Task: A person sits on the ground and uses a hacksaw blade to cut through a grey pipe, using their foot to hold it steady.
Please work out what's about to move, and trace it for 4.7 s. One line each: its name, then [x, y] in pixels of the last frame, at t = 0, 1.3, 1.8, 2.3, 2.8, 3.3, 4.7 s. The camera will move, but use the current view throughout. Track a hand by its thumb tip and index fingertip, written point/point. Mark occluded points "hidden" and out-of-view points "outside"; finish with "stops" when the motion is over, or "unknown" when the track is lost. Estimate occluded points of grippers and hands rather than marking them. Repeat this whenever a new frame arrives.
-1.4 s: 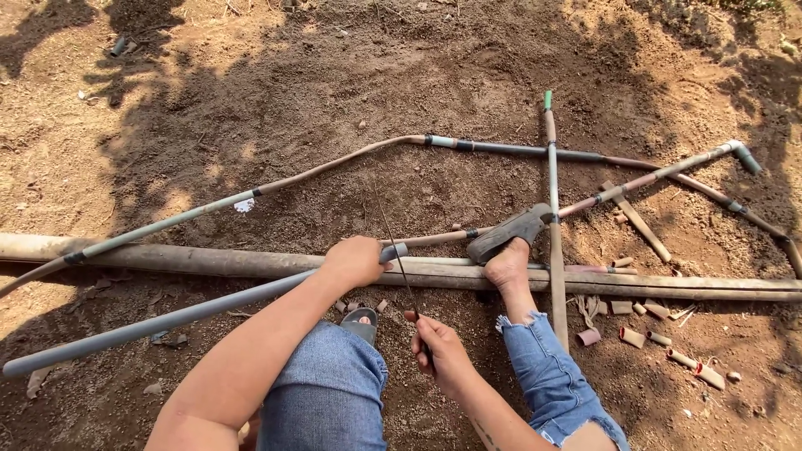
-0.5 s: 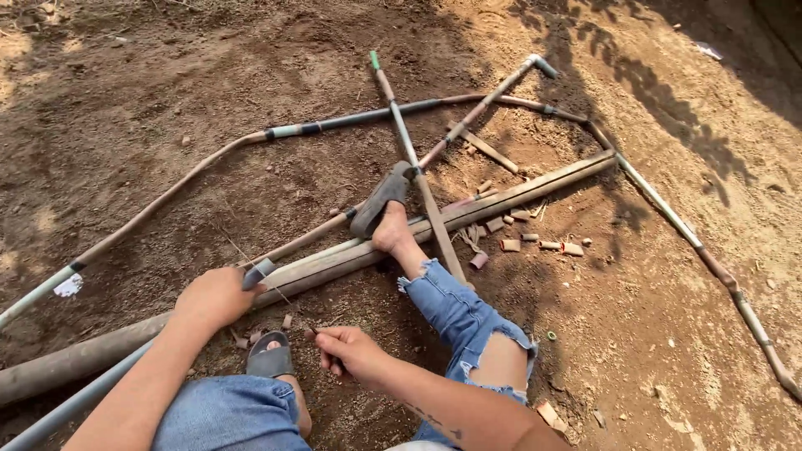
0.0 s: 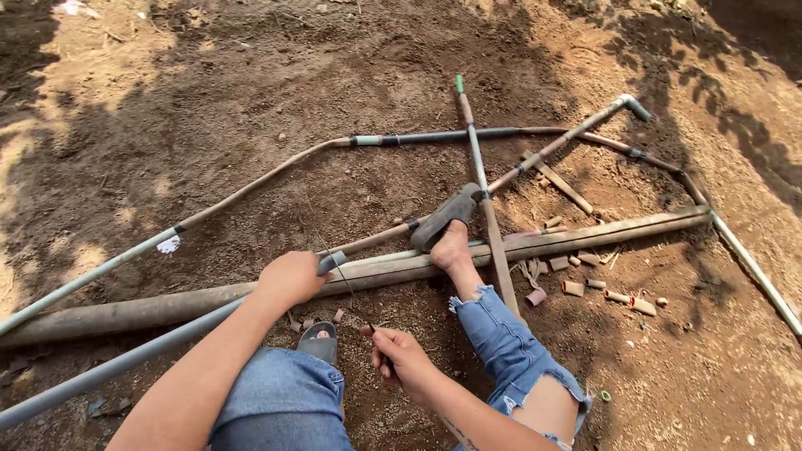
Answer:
long grey pipe: [160, 345] [130, 371] [129, 372] [130, 373] [134, 367] [131, 371] [123, 376]
hacksaw blade with black grip: [348, 286] [347, 285] [341, 275] [344, 277] [345, 271] [345, 273] [361, 312]
right hand: [376, 336]/[361, 332] [379, 335]/[361, 332] [373, 328]/[357, 323] [373, 328]/[356, 325] [373, 319]/[357, 318] [373, 324]/[357, 320] [388, 363]/[371, 358]

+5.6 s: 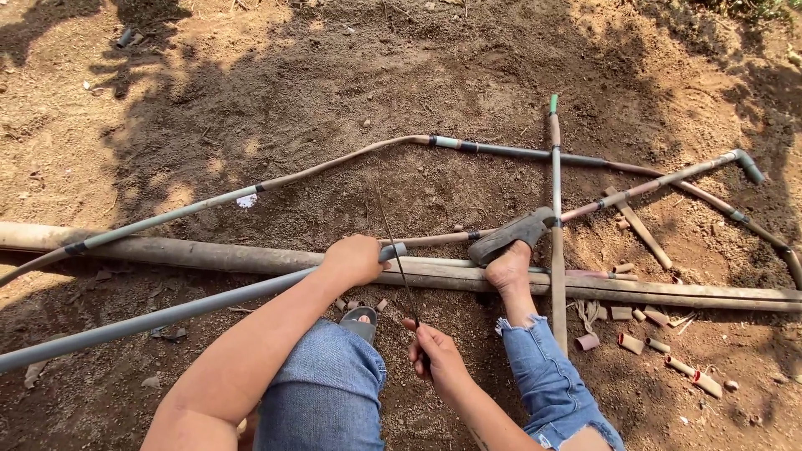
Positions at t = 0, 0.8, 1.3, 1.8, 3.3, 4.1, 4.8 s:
hacksaw blade with black grip: [402, 273] [410, 294] [410, 306] [408, 309] [408, 286] [407, 276] [407, 277]
right hand: [420, 327]/[402, 321] [426, 354]/[408, 345] [426, 362]/[406, 355] [422, 367]/[405, 360] [427, 348]/[410, 340] [421, 332]/[404, 325] [422, 326]/[403, 322]

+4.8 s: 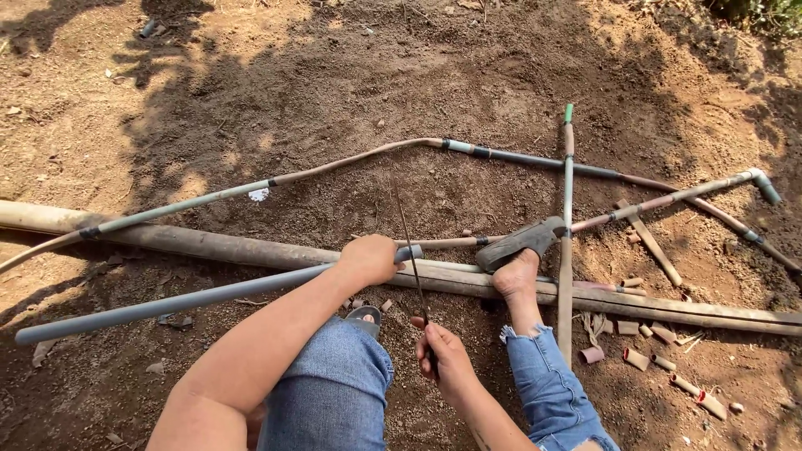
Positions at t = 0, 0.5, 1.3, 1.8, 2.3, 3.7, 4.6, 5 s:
long grey pipe: [221, 294] [218, 297] [215, 297] [219, 305] [224, 304] [220, 278] [216, 275] [234, 285]
hacksaw blade with black grip: [416, 276] [413, 273] [423, 309] [422, 309] [420, 295] hidden hidden hidden
left hand: [398, 269]/[385, 269] [397, 268]/[383, 269] [395, 267]/[381, 265] [396, 266]/[380, 268] [398, 264]/[383, 266] [389, 254]/[376, 243] [388, 254]/[374, 250] [411, 246]/[382, 254]
right hand: [429, 325]/[411, 320] [426, 321]/[408, 317] [438, 367]/[422, 357] [436, 363]/[418, 354] [435, 352]/[418, 344] [519, 218]/[492, 216] [516, 225]/[483, 223] [509, 240]/[495, 236]

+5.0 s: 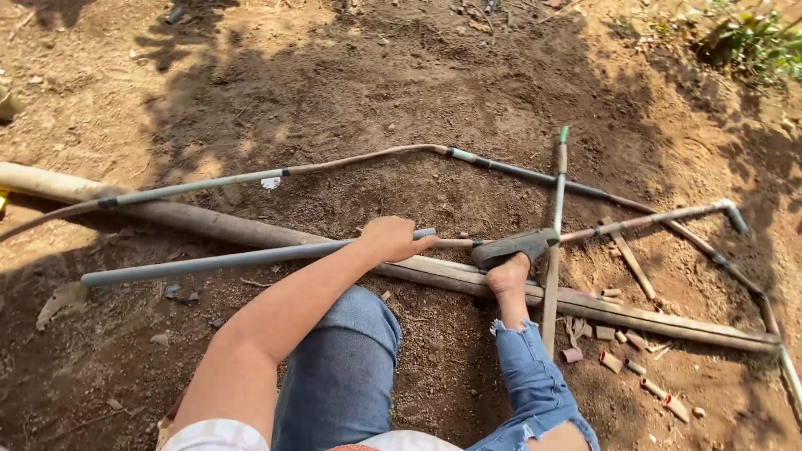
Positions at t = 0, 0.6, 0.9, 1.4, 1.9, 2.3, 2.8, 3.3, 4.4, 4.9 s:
long grey pipe: [263, 257] [268, 259] [273, 263] [247, 275] [241, 287] [208, 302] [307, 267] [314, 260] [293, 256] [296, 254]
hacksaw blade with black grip: hidden outside outside [621, 189] [537, 153] [506, 142] [481, 148] [474, 148] [453, 176] [456, 178]
left hand: [434, 236]/[403, 242] [435, 233]/[418, 234] [437, 227]/[424, 235] [431, 229]/[418, 234] [420, 240]/[402, 242] [429, 201]/[409, 206] [458, 207]/[439, 213] [438, 197]/[426, 202] [445, 210]/[429, 210] [444, 208]/[435, 213]
right hand: [518, 243]/[504, 238] [632, 310]/[628, 299] outside/[792, 428] [622, 311]/[612, 273] [565, 248]/[550, 231] [541, 221]/[528, 203] [519, 216]/[508, 201] [508, 213]/[500, 194] [497, 261]/[480, 216] [496, 262]/[482, 220]

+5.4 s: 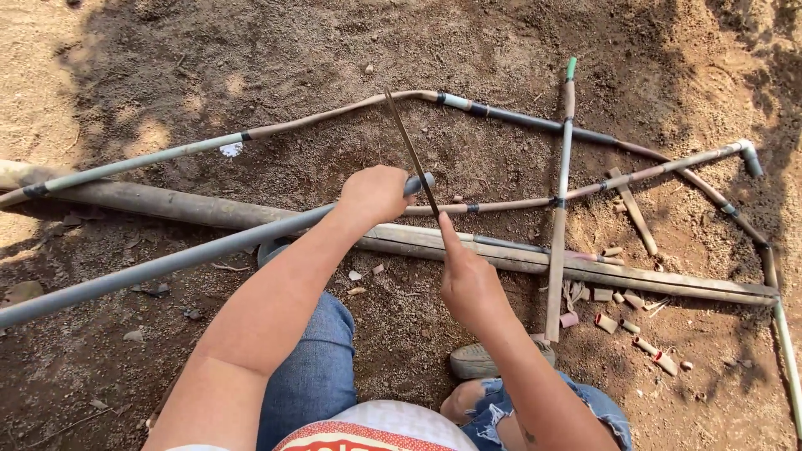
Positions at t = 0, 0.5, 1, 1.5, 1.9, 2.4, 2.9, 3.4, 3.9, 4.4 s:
long grey pipe: [219, 248] [235, 262] [235, 264] [248, 255] [253, 254] [259, 252] [256, 250] [249, 257] stops
hacksaw blade with black grip: [415, 159] [413, 179] [419, 200] [421, 177] [415, 192] [422, 178] [424, 168] [430, 162] [426, 160] [425, 159]
left hand: [405, 200]/[397, 197] [393, 187]/[383, 191] [394, 192]/[382, 195] [407, 203]/[393, 203] [392, 198]/[380, 197] [407, 202]/[395, 204] [415, 217]/[399, 214] [419, 214]/[407, 212] stops
right hand: [452, 260]/[442, 214] [456, 278]/[445, 235] [455, 293]/[445, 247] [459, 274]/[448, 228] [459, 300]/[446, 249] [463, 285]/[449, 234] [454, 281]/[446, 229] [462, 278]/[456, 226] stops

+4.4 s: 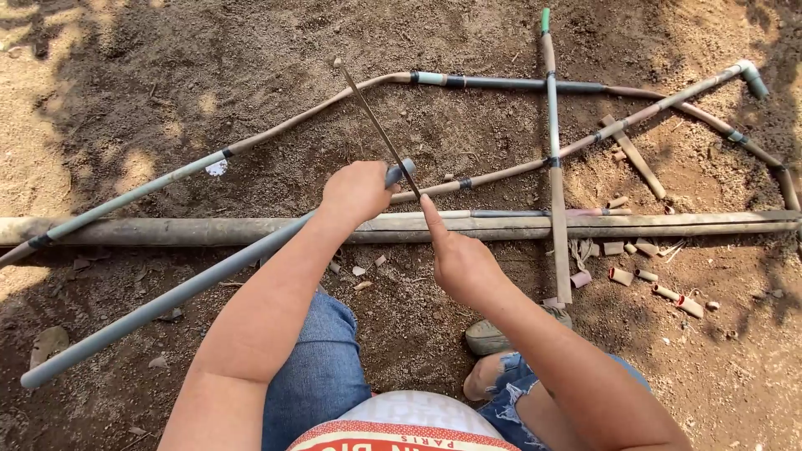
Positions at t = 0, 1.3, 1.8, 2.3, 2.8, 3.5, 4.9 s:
long grey pipe: [226, 268] [223, 261] [217, 266] [229, 260] [236, 247] [225, 261] [223, 268]
hacksaw blade with black grip: [383, 135] [388, 137] [395, 146] [396, 147] [388, 160] [383, 149] [380, 166]
left hand: [387, 191]/[379, 189] [387, 194]/[382, 190] [397, 200]/[390, 198] [396, 196]/[386, 196] [377, 194]/[365, 195] [385, 195]/[370, 196] [367, 183]/[357, 185]
right hand: [446, 248]/[428, 196] [444, 250]/[427, 201] [443, 244]/[430, 199] [448, 250]/[433, 202] [443, 262]/[425, 212] [443, 254]/[421, 203] [446, 260]/[424, 212]

